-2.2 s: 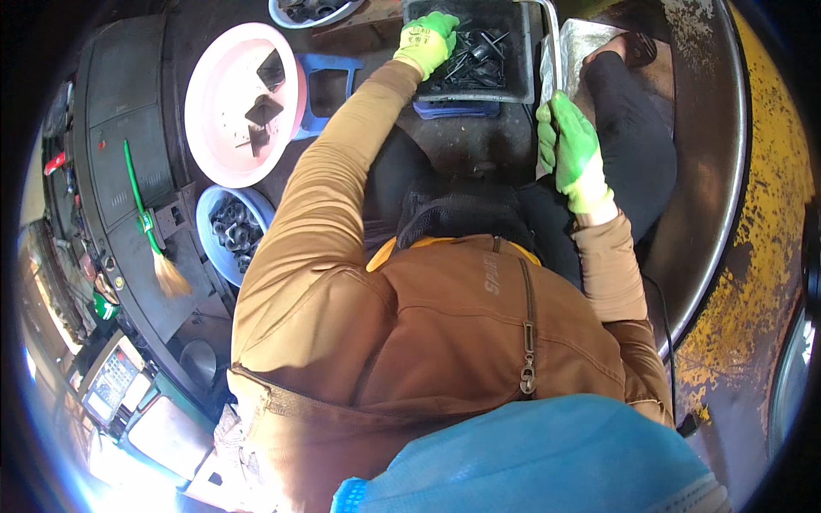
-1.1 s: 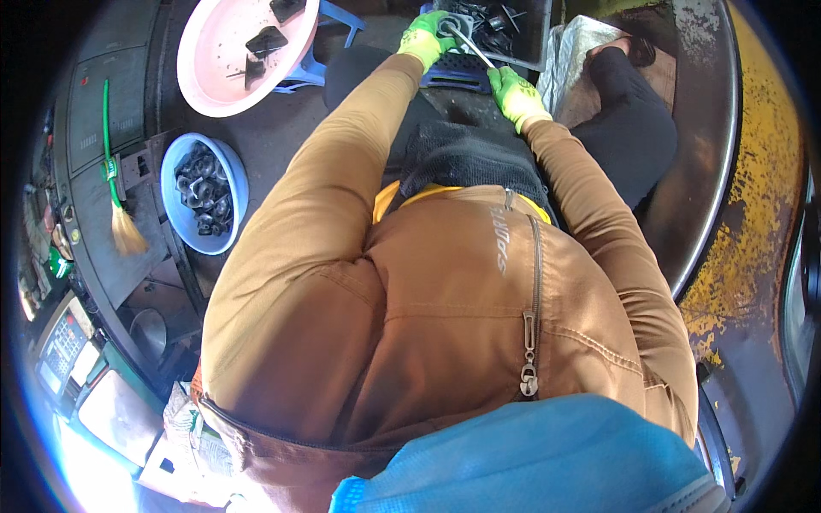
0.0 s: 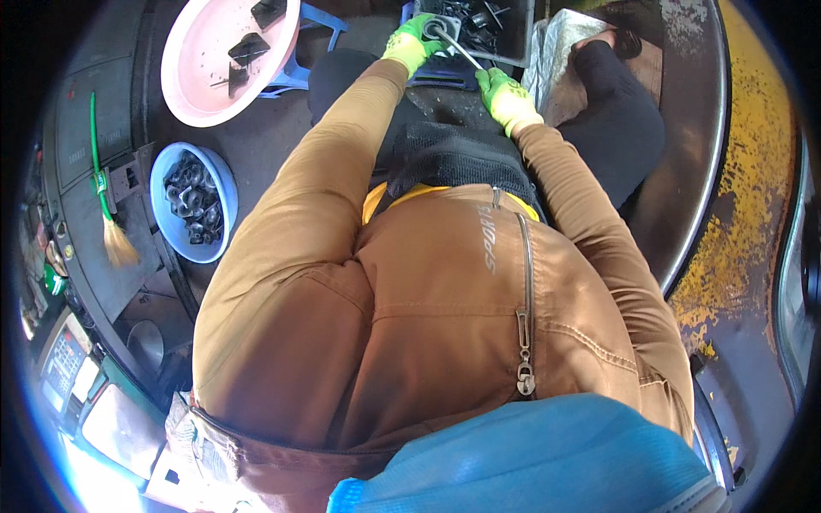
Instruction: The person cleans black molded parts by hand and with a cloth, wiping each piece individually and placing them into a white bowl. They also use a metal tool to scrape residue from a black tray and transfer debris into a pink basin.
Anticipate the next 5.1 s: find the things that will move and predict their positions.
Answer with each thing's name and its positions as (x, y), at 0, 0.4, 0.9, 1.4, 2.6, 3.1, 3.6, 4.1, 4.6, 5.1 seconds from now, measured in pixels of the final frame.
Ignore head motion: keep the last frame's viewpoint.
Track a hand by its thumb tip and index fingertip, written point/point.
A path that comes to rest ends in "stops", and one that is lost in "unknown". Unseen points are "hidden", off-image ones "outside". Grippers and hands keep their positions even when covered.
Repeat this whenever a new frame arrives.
bent metal rod tool: (464, 53) (469, 59) (507, 10) (630, 23) (648, 23) (622, 24) (479, 27) (455, 42) (467, 34) (460, 35)
black molded part: (439, 33) (441, 36) (426, 24) outside hidden hidden hidden hidden hidden hidden
black molded part: hidden hidden hidden hidden hidden (485, 20) (418, 36) (429, 30) stops
left hand: (446, 48)/(437, 21) (440, 44)/(438, 21) (439, 37)/(425, 18) outside outside (483, 24)/(482, 20) (401, 31)/(405, 37) (440, 39)/(428, 16) (446, 39)/(436, 19) (438, 38)/(433, 20)
right hand: (478, 72)/(487, 78) (481, 80)/(489, 86) (523, 53)/(518, 52) (622, 61)/(607, 72) (641, 72)/(625, 82) (615, 63)/(601, 73) (499, 61)/(499, 63) (474, 63)/(485, 70) (476, 61)/(486, 66) (472, 66)/(480, 71)

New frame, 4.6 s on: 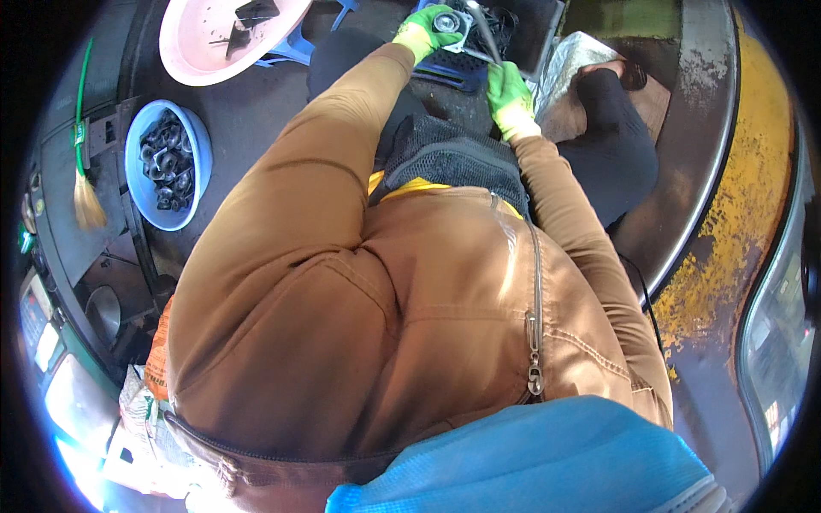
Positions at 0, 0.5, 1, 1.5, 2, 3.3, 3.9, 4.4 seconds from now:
bent metal rod tool: (488, 38) (480, 39) (481, 45) (476, 52) (479, 47) (543, 2) outside outside
black molded part: (448, 27) (449, 29) (450, 29) (453, 31) (452, 30) (424, 19) (414, 17) outside
left hand: (460, 38)/(454, 17) (453, 36)/(454, 17) (458, 44)/(456, 19) (460, 44)/(456, 16) (459, 45)/(453, 16) (435, 25)/(418, 6) (418, 15)/outside outside
right hand: (489, 67)/(495, 73) (483, 71)/(488, 76) (487, 75)/(492, 82) (485, 78)/(490, 84) (485, 76)/(490, 82) (518, 26)/(521, 26) outside outside

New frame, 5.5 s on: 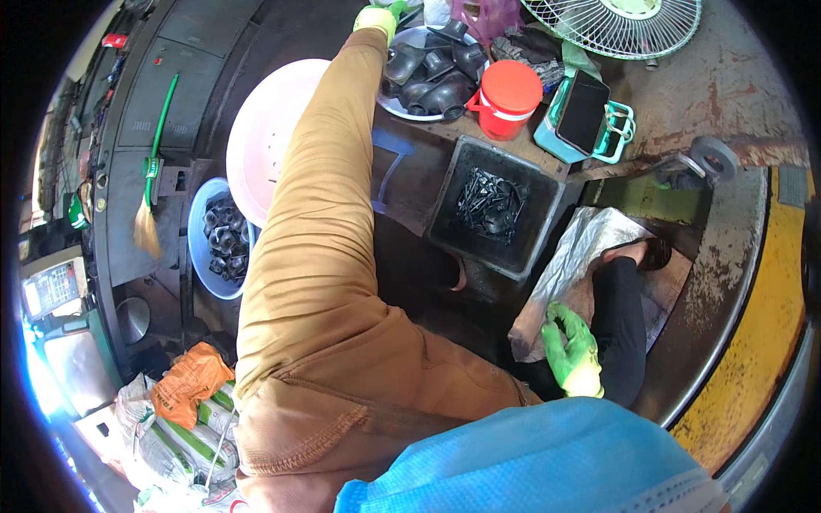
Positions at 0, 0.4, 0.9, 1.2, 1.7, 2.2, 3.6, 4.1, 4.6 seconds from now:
black molded part: (403, 13) (403, 34) hidden hidden hidden hidden hidden hidden hidden
bluish-white bowl of black parts: (431, 73) (431, 73) (429, 78) (433, 73) (429, 63) (397, 41) (499, 194) (500, 202) (498, 195)
left hand: (400, 5)/(379, 16) (395, 20)/(383, 31) (405, 104)/(415, 105) (405, 101)/(410, 102) (409, 97)/(404, 99) (373, 77)/(377, 79) (459, 232)/(459, 225) (451, 225)/(452, 225) (450, 209)/(456, 204)
right hand: (547, 331)/(552, 315) (546, 330)/(549, 312) (544, 330)/(548, 313) (546, 321)/(550, 305) (544, 316)/(548, 303) (542, 315)/(547, 301) (531, 302)/(540, 293) (535, 298)/(543, 287) unknown

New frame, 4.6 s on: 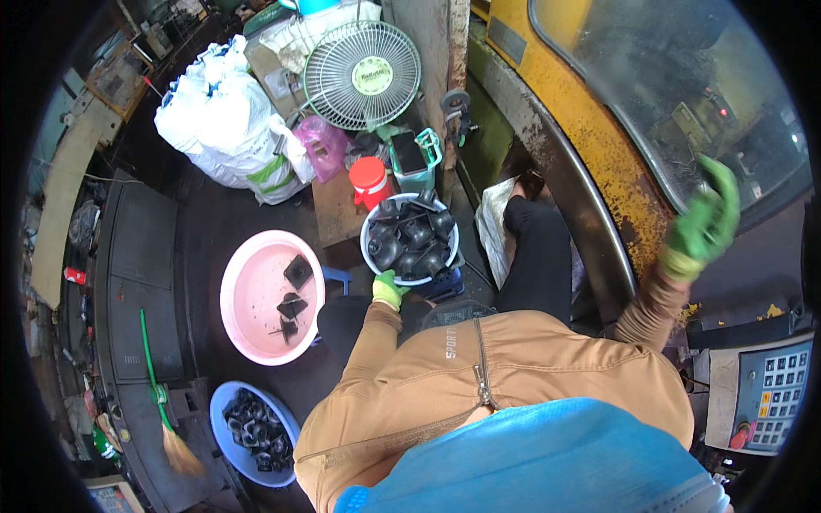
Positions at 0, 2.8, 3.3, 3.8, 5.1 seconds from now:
right hand: (695, 194)/(707, 169) (713, 147)/(722, 121) (716, 181)/(722, 153) (782, 245)/(793, 235) (758, 134)/(760, 136)

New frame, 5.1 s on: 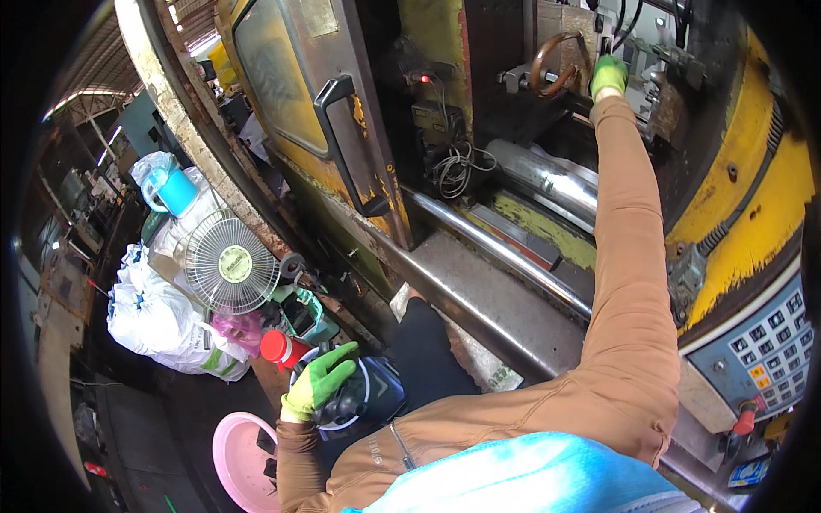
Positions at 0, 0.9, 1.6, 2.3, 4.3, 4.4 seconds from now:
yellow sliding machine door with window: (293, 90) (293, 90) (293, 90) (293, 90) (418, 196) (419, 223)
black molded part with sprue: hidden hidden hidden (594, 30) (256, 372) (260, 369)
left hand: (350, 368)/(352, 349) (334, 378)/(332, 364) (333, 375)/(333, 360) (323, 350)/(328, 335) (288, 350)/(255, 337) (289, 348)/(257, 333)
right hand: (599, 58)/(603, 57) (570, 48)/(568, 50) (574, 47)/(575, 51) (595, 43)/(599, 47) (661, 255)/(728, 245) (668, 277)/(741, 273)

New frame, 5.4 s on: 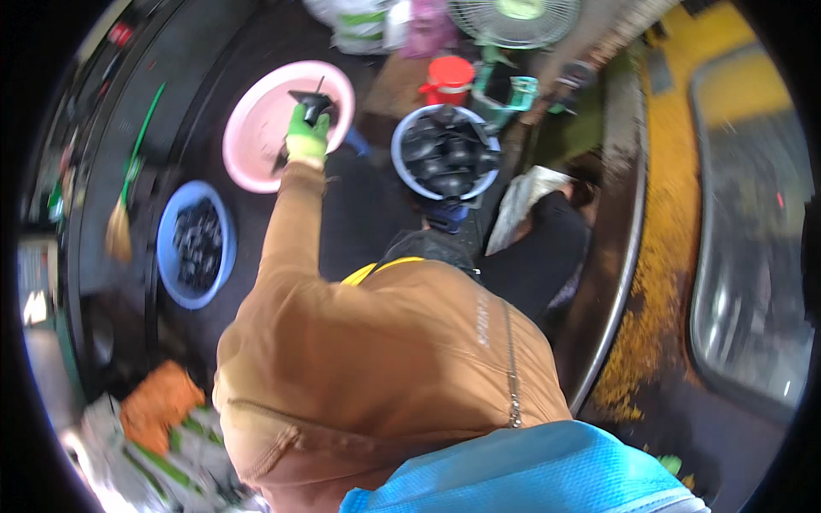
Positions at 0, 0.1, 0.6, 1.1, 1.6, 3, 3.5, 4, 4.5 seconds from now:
black molded part with sprue: (314, 105) (291, 130) (299, 129) (298, 121) stops
green-handled trimming knife: hidden hidden hidden hidden (563, 102) (563, 102) (562, 105) (546, 196) (513, 229)
left hand: (319, 111)/(312, 105) (279, 133)/(285, 130) (308, 131)/(304, 125) (395, 155)/(397, 142) (377, 132)/(380, 134) (386, 126)/(393, 120) (383, 164)/(398, 161) (431, 152)/(432, 143) (456, 121)/(436, 107)
right hand: (705, 429)/(707, 487) (709, 417)/(713, 475) (715, 408)/(723, 462) (713, 435)/(717, 489) (686, 466)/outside (705, 427)/(712, 448) (568, 97)/(582, 98) (561, 177)/(553, 171) (525, 206)/(513, 202)

